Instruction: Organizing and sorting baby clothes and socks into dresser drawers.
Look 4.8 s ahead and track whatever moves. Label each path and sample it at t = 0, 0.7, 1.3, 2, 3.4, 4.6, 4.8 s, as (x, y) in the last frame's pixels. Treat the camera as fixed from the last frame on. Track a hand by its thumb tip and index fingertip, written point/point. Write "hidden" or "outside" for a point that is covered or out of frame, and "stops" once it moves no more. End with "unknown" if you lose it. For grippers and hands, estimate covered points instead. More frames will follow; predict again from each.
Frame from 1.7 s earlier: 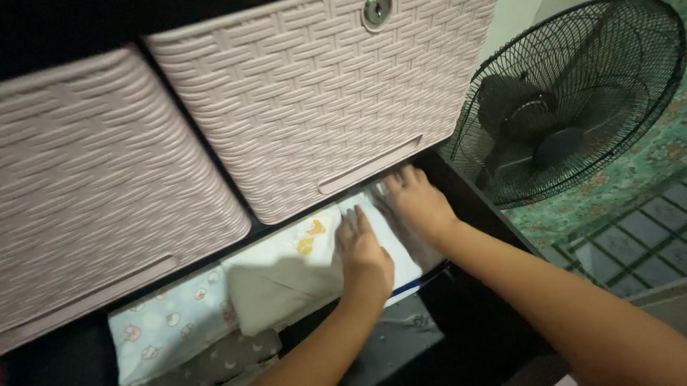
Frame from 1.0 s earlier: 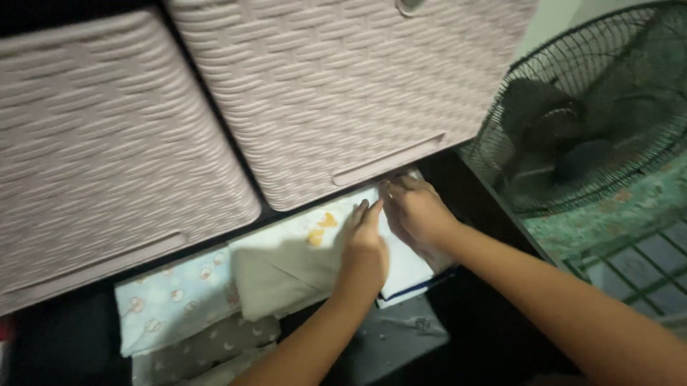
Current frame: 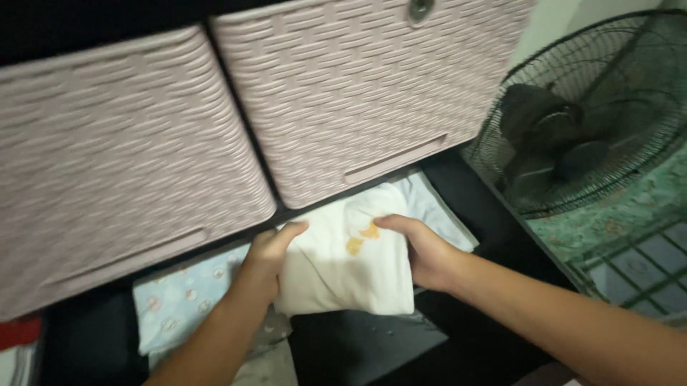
white garment with orange print: (346, 257) (411, 230) (393, 241) (398, 233) (398, 229) (422, 201) (422, 201)
left hand: (305, 223)/(311, 226) (427, 142)/(420, 117) (415, 192)/(421, 172) (382, 206)/(356, 197) (392, 213)/(350, 194) (243, 337)/(237, 334) outside
right hand: (379, 221)/(357, 227) (441, 249)/(441, 243) (398, 240)/(425, 209) (393, 197)/(402, 171) (399, 209)/(410, 172) (241, 315)/(222, 302) outside/(64, 380)

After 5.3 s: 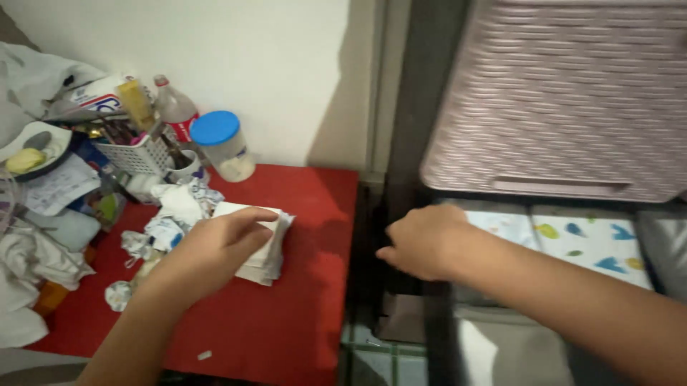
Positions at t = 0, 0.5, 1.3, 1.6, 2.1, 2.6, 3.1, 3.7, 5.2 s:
stack of folded white cloths: (258, 242) (258, 242) (259, 257) (257, 258) (283, 296) (282, 291) (289, 287) stops
plain white folded cloths: hidden hidden hidden hidden hidden (275, 282) (257, 289) (301, 267) (612, 368)
left hand: (269, 237)/(274, 223) (187, 241)/(194, 241) (239, 244)/(226, 238) (238, 243)/(221, 246) (254, 276)/(240, 268) (257, 282)/(247, 256) (248, 268)/(243, 242) (272, 260)/(293, 259) (561, 347)/(548, 342)
right hand: (383, 256)/(409, 250) (284, 212)/(306, 216) (277, 231)/(278, 245) (264, 233)/(270, 250) (306, 281)/(298, 293) (302, 271)/(320, 254) (249, 280)/(257, 271) (304, 283)/(309, 258) (649, 350)/(629, 348)

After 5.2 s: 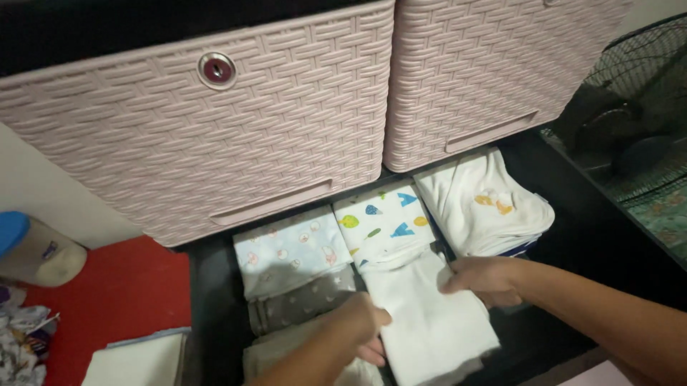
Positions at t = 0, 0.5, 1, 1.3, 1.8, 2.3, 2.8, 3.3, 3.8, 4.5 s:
white cloths with blue stripes: hidden hidden (128, 384) (128, 384) (128, 384) (128, 384) outside outside outside (43, 325)
left hand: (388, 317)/(384, 315) (407, 330)/(388, 273) (392, 362)/(397, 351) (345, 315)/(353, 292) outside/(20, 337) outside/(15, 375) outside outside outside outside/(62, 263)
right hand: (442, 290)/(439, 290) (437, 292)/(435, 268) (445, 327)/(435, 316) (366, 287)/(354, 291) (15, 326)/(20, 331) (78, 358)/(84, 350) (108, 365)/(117, 344) outside/(92, 358) outside (35, 303)/(56, 284)

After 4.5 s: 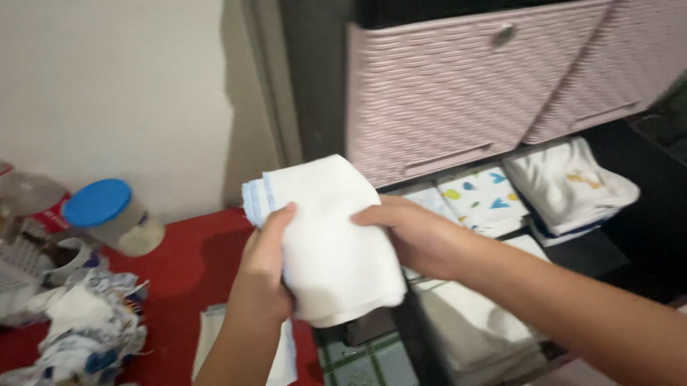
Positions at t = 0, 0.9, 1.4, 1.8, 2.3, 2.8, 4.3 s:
white cloths with blue stripes: (327, 241) (530, 254) (525, 275) (534, 289) (543, 293) (539, 285) (539, 285)
left hand: (288, 205)/(307, 202) (514, 247)/(477, 231) (507, 273)/(480, 256) (512, 277)/(490, 236) (528, 298)/(514, 277) (421, 230)/(417, 216) (217, 355)/(213, 343)
right hand: (355, 215)/(331, 211) (565, 226)/(547, 227) (571, 254)/(565, 259) (560, 261)/(530, 235) (544, 256)/(521, 241) (470, 237)/(441, 248) (271, 337)/(282, 324)

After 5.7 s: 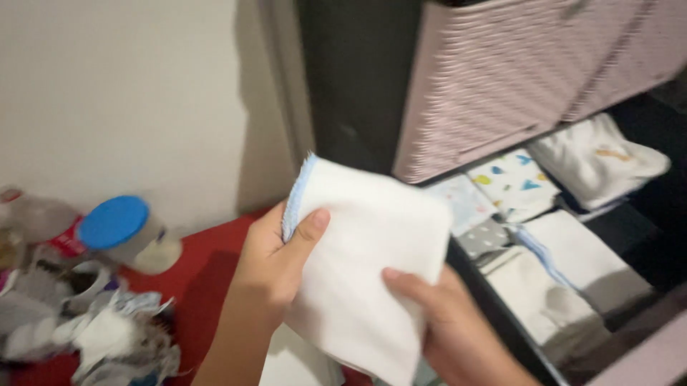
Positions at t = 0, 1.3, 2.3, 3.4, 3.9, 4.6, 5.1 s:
white cloths with blue edging: (363, 268) (575, 260) (579, 264) (546, 236) stops
left hand: (321, 213)/(334, 207) (530, 251)/(488, 225) (528, 233)/(523, 239) (250, 251)/(249, 245) (181, 316)/(186, 312) (235, 364)/(233, 356) (255, 355)/(239, 349)
right hand: (391, 272)/(382, 248) (586, 227)/(562, 201) (576, 246)/(564, 239) (300, 229)/(287, 228) (242, 251)/(243, 257) (310, 336)/(313, 327) (316, 352)/(318, 341)

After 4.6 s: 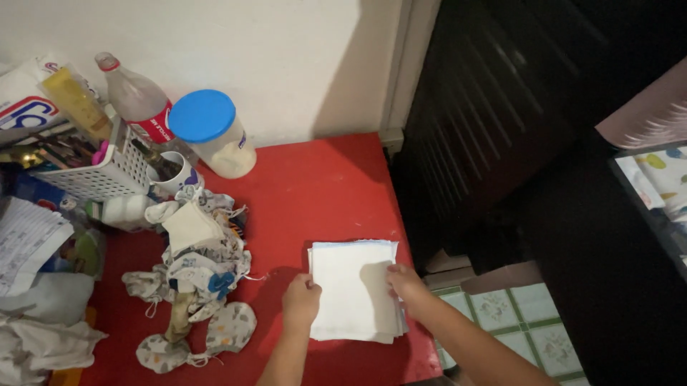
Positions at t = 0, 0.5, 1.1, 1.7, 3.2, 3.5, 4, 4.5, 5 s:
white cloths with blue edging: (352, 289) (358, 284) (370, 262) (651, 240) outside outside outside outside outside
left hand: (314, 285)/(310, 277) (337, 283)/(320, 273) (367, 243)/(374, 232) (555, 169)/(536, 156) outside/(671, 243) (686, 246)/(648, 222) outside/(676, 225) outside (608, 191)/(594, 189)
right hand: (387, 278)/(387, 269) (393, 294)/(391, 283) (393, 261)/(372, 269) outside/(607, 206) outside outside outside outside outside/(633, 179)

